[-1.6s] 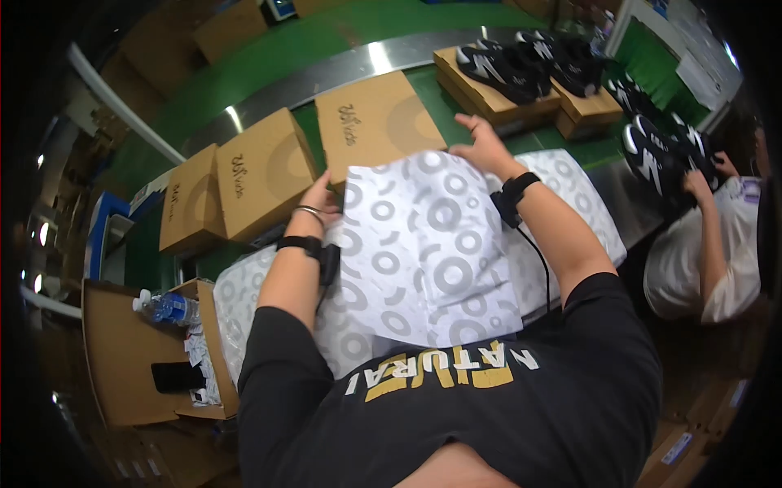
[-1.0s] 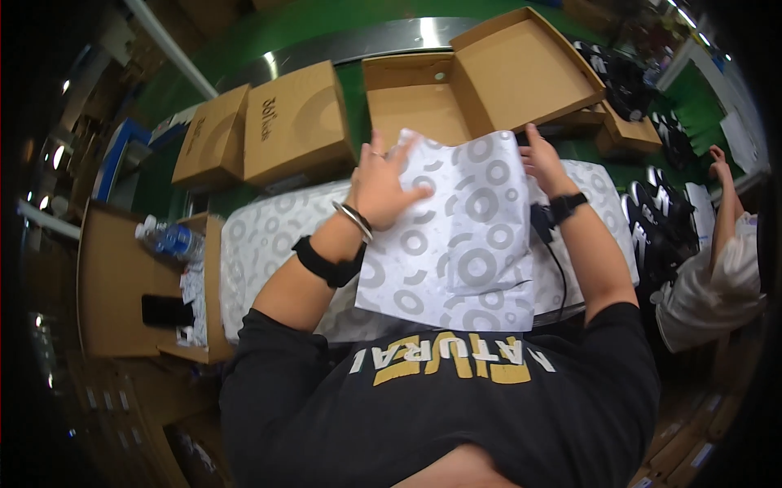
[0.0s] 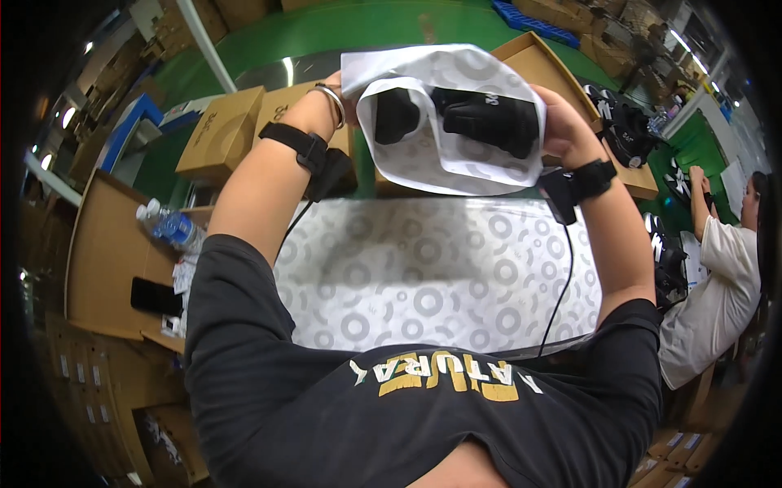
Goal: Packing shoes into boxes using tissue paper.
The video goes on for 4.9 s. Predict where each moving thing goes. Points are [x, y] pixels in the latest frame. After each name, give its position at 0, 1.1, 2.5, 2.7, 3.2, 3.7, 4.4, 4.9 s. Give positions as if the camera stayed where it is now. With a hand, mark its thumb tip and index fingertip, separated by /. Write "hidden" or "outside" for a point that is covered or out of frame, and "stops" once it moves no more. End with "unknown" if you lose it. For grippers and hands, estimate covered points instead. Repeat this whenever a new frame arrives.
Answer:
brown cardboard shoe box: [538, 79] [538, 79] [395, 119] [383, 107] [349, 117] stops
brown cardboard shoe box: [579, 164] [579, 164] [518, 136] [451, 133] stops
tissue-wrapped pair of shoes: [446, 122] [417, 135] hidden hidden hidden hidden hidden hidden
black and silver sneaker: [575, 117] [575, 117] [575, 117] [575, 117] [482, 126] [457, 135] [429, 255] [423, 259]
black and silver sneaker: [597, 109] [597, 109] [597, 109] [597, 109] [510, 130] [504, 105] stops
white patterned tissue sheet: hidden [424, 283] [424, 283] [424, 283] [424, 283] [424, 283] [375, 271] [370, 270]
left hand: [407, 80]/[422, 89] [192, 271]/[190, 274] [377, 166]/[378, 132] [414, 126]/[408, 108] [486, 84]/[481, 89] [413, 178]/[402, 149] [271, 296]/[237, 291] [271, 293]/[246, 284]
right hand: [520, 83]/[496, 91] [507, 249]/[502, 213] [497, 148]/[527, 169] [492, 135]/[496, 125] [515, 92]/[517, 92] [455, 108]/[451, 82] [443, 203]/[440, 188] [437, 208]/[433, 191]

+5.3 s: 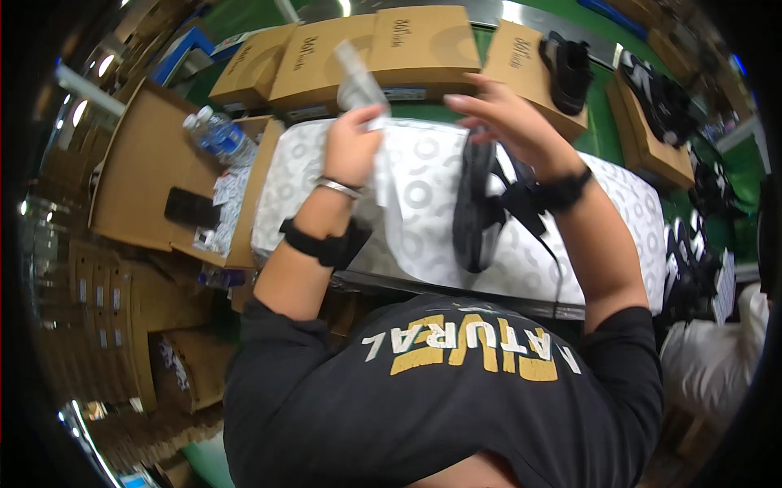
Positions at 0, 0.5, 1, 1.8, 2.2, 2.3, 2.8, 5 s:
brown cardboard shoe box: [532, 76] [532, 76] [532, 76] [532, 76] [532, 76] [532, 76] [512, 75] [485, 72]
black and silver sneaker: [567, 70] [567, 70] [569, 75] [567, 219] [567, 219] [567, 219] hidden hidden
white patterned tissue sheet: [409, 195] [532, 216] [530, 209] [544, 203] [517, 205] [534, 195] [537, 42] [537, 42]
left hand: [382, 135]/[380, 113] [513, 212]/[524, 180] [515, 218]/[528, 190] [507, 206]/[519, 172] [515, 201]/[526, 160] [558, 167]/[542, 127] [439, 77]/[427, 83] [221, 189]/[218, 189]
right hand: [451, 100]/[468, 83] [616, 190]/[628, 172] [585, 64]/[584, 58] [630, 275]/[634, 271] [643, 249]/[641, 245] [610, 226]/[612, 217] [620, 136]/[632, 119] [507, 113]/[503, 100]

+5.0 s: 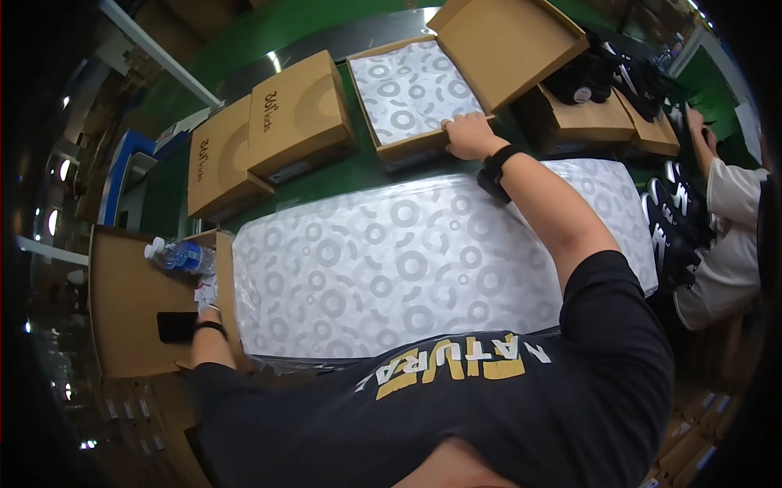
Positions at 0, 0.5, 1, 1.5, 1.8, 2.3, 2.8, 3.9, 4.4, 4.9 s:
brown cardboard shoe box: [418, 104] [446, 111] [431, 104] [430, 108] [406, 103] [315, 115] [290, 126] stops
brown cardboard shoe box: [580, 122] [580, 122] [580, 122] [587, 116] [536, 106] [499, 110] stops
black and silver sneaker: [577, 81] [577, 81] [577, 81] [577, 81] [577, 81] [577, 81] [484, 70] [418, 253] [428, 248] [403, 271]
black and silver sneaker: [627, 65] [627, 65] [627, 65] [627, 65] [627, 65] [627, 65] [524, 62] [437, 91] stops
white patterned tissue sheet: [422, 262] [422, 262] [422, 262] [422, 262] [422, 262] [422, 262] [422, 262] [362, 274] [359, 272] [348, 284]
left hand: [212, 276]/[209, 275] [229, 159]/[230, 154] [383, 135]/[354, 140] [427, 109]/[415, 88] [477, 135]/[468, 113] [375, 100]/[362, 94] [474, 11]/[461, 20] [304, 262]/[305, 269] [282, 293]/[266, 286] [315, 234]/[300, 216]
right hand: [452, 140]/[446, 126] [520, 186]/[524, 177] [512, 130]/[537, 107] [576, 130]/[608, 148] [518, 129]/[559, 145] [574, 53]/[580, 36] [518, 23]/[520, 26] [418, 177]/[420, 160] [444, 187]/[454, 166] [414, 172]/[428, 129]

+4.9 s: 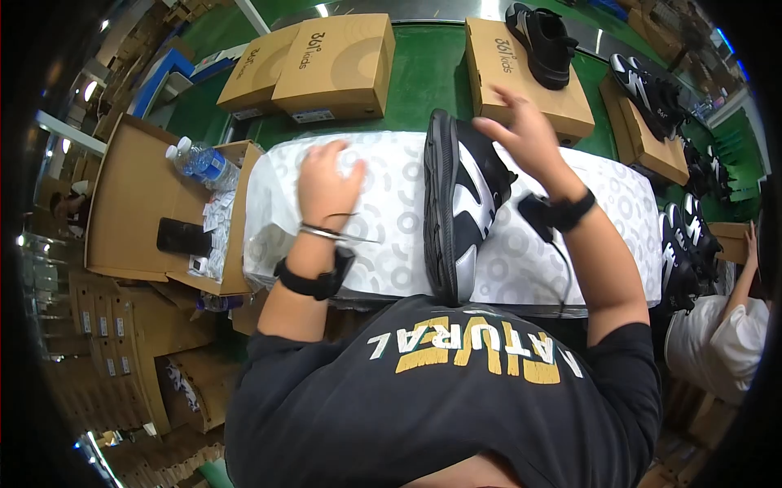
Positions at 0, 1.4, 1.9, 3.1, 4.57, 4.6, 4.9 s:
brown cardboard shoe box: [525, 79] [525, 79] [525, 79] [525, 79] [492, 70] [502, 73] [494, 70]
white patterned tissue sheet: [397, 217] [382, 226] [507, 232] [481, 234] [509, 211] stops
left hand: [359, 165]/[345, 143] [285, 211]/[268, 189] [492, 230]/[509, 189] [473, 225]/[491, 185] [431, 79]/[433, 98] [433, 76]/[449, 106] [440, 76]/[448, 105]
right hand: [479, 122]/[495, 88] [489, 140]/[491, 113] [575, 217]/[579, 193] [633, 249]/[634, 241] [560, 121]/[569, 94] [552, 125]/[561, 97] [566, 93]/[589, 98]

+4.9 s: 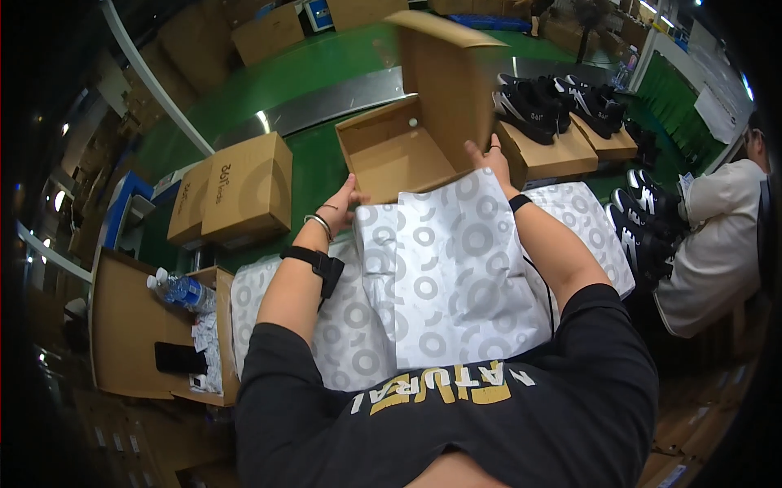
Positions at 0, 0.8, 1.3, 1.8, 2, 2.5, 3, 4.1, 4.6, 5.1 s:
brown cardboard shoe box: [397, 152] [497, 99] [385, 165] [372, 169] [372, 169] [372, 169] [373, 170] [336, 149] [329, 153] [313, 153]
black and silver sneaker: [523, 113] [523, 113] [523, 113] [523, 113] [523, 113] [523, 113] [523, 113] [523, 113] [523, 113] [390, 139]
black and silver sneaker: [545, 101] [545, 101] [545, 101] [545, 101] [545, 101] [545, 101] [545, 101] [545, 101] [455, 107] [426, 124]
white patterned tissue sheet: [450, 271] [404, 150] [365, 165] [365, 165] [365, 165] [365, 165] [365, 165] hidden hidden hidden
left hand: [353, 176]/[370, 197] [349, 178]/[342, 140] [336, 214]/[344, 200] [223, 327]/[221, 329] [186, 324]/[186, 325] [171, 312]/[173, 315] [287, 173]/[311, 201] [316, 200]/[308, 186] [311, 204]/[308, 203] [383, 206]/[334, 156]
right hand: [467, 145]/[492, 136] [456, 160]/[441, 151] [410, 216]/[397, 188] [470, 246]/[464, 221] [479, 249]/[471, 223] [506, 245]/[500, 220] [430, 196]/[427, 159] [482, 88]/[486, 72] [453, 79]/[454, 76] [407, 94]/[400, 91]

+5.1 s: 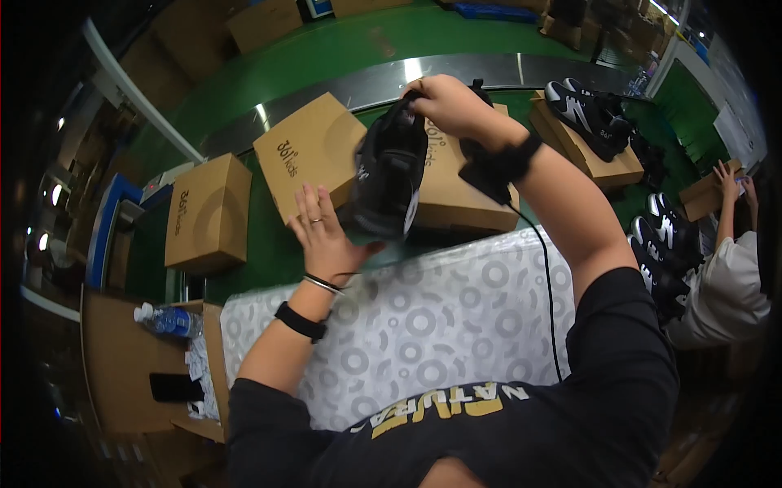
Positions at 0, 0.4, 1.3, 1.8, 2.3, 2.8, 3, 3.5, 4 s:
black and silver sneaker: [391, 168] [361, 313] [394, 360] [417, 408] stops
white patterned tissue sheet: [428, 320] [428, 320] [356, 329] [384, 274] [362, 301] [336, 281] [427, 275] [344, 318] [341, 330]
left hand: [381, 240]/[321, 186] [337, 334]/[354, 300] [268, 363]/[269, 359] [341, 318]/[346, 299] [343, 367]/[360, 348] [296, 366]/[310, 341] [203, 354]/[201, 359] [374, 398]/[366, 401] [339, 410]/[341, 398]
right hand: [412, 105]/[403, 100] [401, 271]/[401, 231] [402, 271]/[416, 240] [427, 299]/[426, 264] [380, 368]/[362, 365] [389, 333]/[395, 333] [525, 273]/[519, 280] [387, 416]/[404, 408] [348, 396]/[373, 381]

